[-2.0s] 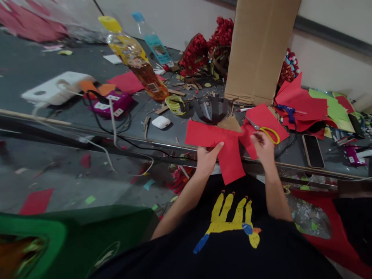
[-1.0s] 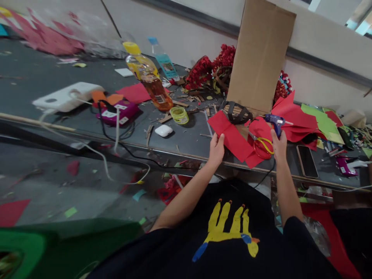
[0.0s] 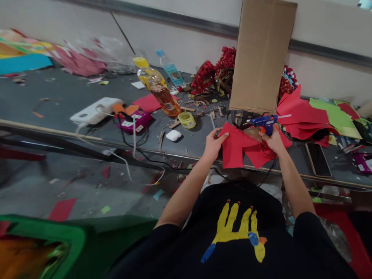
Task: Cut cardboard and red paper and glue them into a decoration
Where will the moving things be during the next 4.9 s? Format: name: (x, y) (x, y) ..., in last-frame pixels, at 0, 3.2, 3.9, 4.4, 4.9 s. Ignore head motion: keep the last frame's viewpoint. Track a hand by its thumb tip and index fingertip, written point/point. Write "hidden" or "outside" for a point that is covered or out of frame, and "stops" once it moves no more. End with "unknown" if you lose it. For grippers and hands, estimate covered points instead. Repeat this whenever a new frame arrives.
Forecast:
curved cardboard piece with black strips: (245, 124) (236, 118) stops
blue hot glue gun: (264, 122) (270, 123) (268, 127) (265, 131) (282, 124)
left hand: (230, 134)/(226, 131) (221, 133)/(221, 133) stops
right hand: (260, 132)/(263, 127) (273, 134)/(278, 126) (270, 137)/(275, 128) (270, 139)/(273, 132) (279, 133)/(287, 127)

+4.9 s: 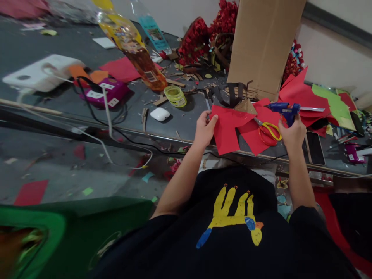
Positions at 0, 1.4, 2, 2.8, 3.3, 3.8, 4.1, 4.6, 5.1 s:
cut red paper piece: (228, 126) (228, 126) (228, 125) (228, 124) (228, 125) (228, 124) (228, 124) (236, 134) (253, 133)
curved cardboard piece with black strips: (237, 98) (236, 97) (234, 95) (234, 96) (233, 96) (234, 95) (234, 95) (236, 99) (238, 107)
blue hot glue gun: (285, 110) (276, 114) (265, 110) (264, 103) (256, 101) (274, 94) (280, 102) (273, 108) (273, 108)
right hand: (280, 121)/(290, 114) (276, 125)/(283, 119) (268, 122)/(273, 115) (266, 116)/(271, 109) (260, 113)/(265, 106) (274, 106)/(281, 102) (279, 107)/(284, 108) (243, 140)/(243, 139) (270, 125)/(271, 125)

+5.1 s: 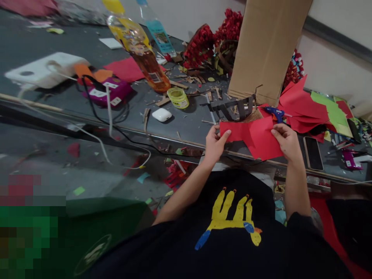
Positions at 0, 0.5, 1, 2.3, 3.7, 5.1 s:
cut red paper piece: (253, 136) (252, 134) (252, 133) (252, 132) (245, 134) (251, 132)
right hand: (270, 130)/(271, 129) (264, 124)/(265, 123) (264, 124)/(265, 122) (268, 118)/(266, 118) (247, 145)/(245, 126) (329, 145)/(319, 151)

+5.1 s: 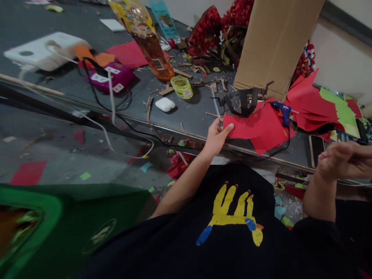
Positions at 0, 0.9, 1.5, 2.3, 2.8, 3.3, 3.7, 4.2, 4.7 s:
cut red paper piece: (257, 128) (248, 129) (249, 130) (258, 129) (258, 130) (256, 128) (248, 130) stops
right hand: (345, 146)/(331, 152) (249, 135)/(251, 121) (251, 142)/(252, 125) (260, 144)/(258, 143) (261, 145)/(260, 145) (259, 152)/(253, 157) (242, 143)/(252, 124) (243, 145)/(244, 127) (250, 141)/(251, 122)

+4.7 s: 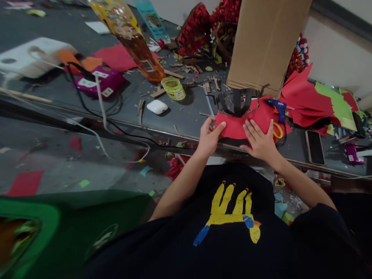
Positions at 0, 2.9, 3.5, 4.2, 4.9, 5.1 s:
cut red paper piece: (243, 126) (222, 128) (223, 124) (230, 127) (230, 124) (231, 127)
curved cardboard piece with black strips: (241, 104) (247, 156) (230, 154) (225, 154) (224, 148) (224, 153)
left hand: (227, 123)/(220, 123) (236, 155)/(235, 147) (220, 150)/(228, 144) (218, 148)/(231, 146) stops
right hand: (245, 139)/(246, 120) (265, 151)/(266, 152) (229, 165)/(230, 163) (231, 174)/(225, 171) (227, 145)/(228, 135) (226, 148)/(228, 137)

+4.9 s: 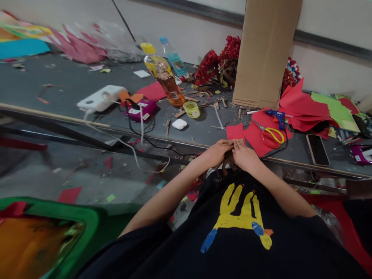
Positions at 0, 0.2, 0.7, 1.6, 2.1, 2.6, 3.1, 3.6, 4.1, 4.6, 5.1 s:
cut red paper piece: (235, 133) (236, 135) (237, 134) (240, 134) (240, 138) (241, 140) (241, 139) (241, 133) (242, 135) (242, 142) (244, 145)
curved cardboard piece with black strips: (231, 153) (231, 158) (231, 157) (233, 156) (232, 161) (235, 162) (235, 163) (236, 155) (237, 156) (236, 163) (230, 166)
left hand: (228, 152)/(239, 149) (228, 154)/(240, 151) (225, 154)/(239, 152) (228, 151)/(240, 151) (229, 157)/(240, 157) (232, 159)/(240, 161) (232, 157)/(242, 159) (232, 149)/(244, 148) (232, 151)/(244, 151) (231, 160)/(243, 159) (218, 159)/(216, 154)
right hand: (233, 151)/(234, 142) (233, 153)/(234, 144) (234, 151)/(235, 144) (237, 148)/(238, 143) (240, 153)/(240, 151) (240, 156)/(240, 151) (240, 156)/(240, 149) (241, 147)/(242, 142) (241, 149)/(242, 143) (235, 167)/(240, 152) (242, 169)/(238, 168)

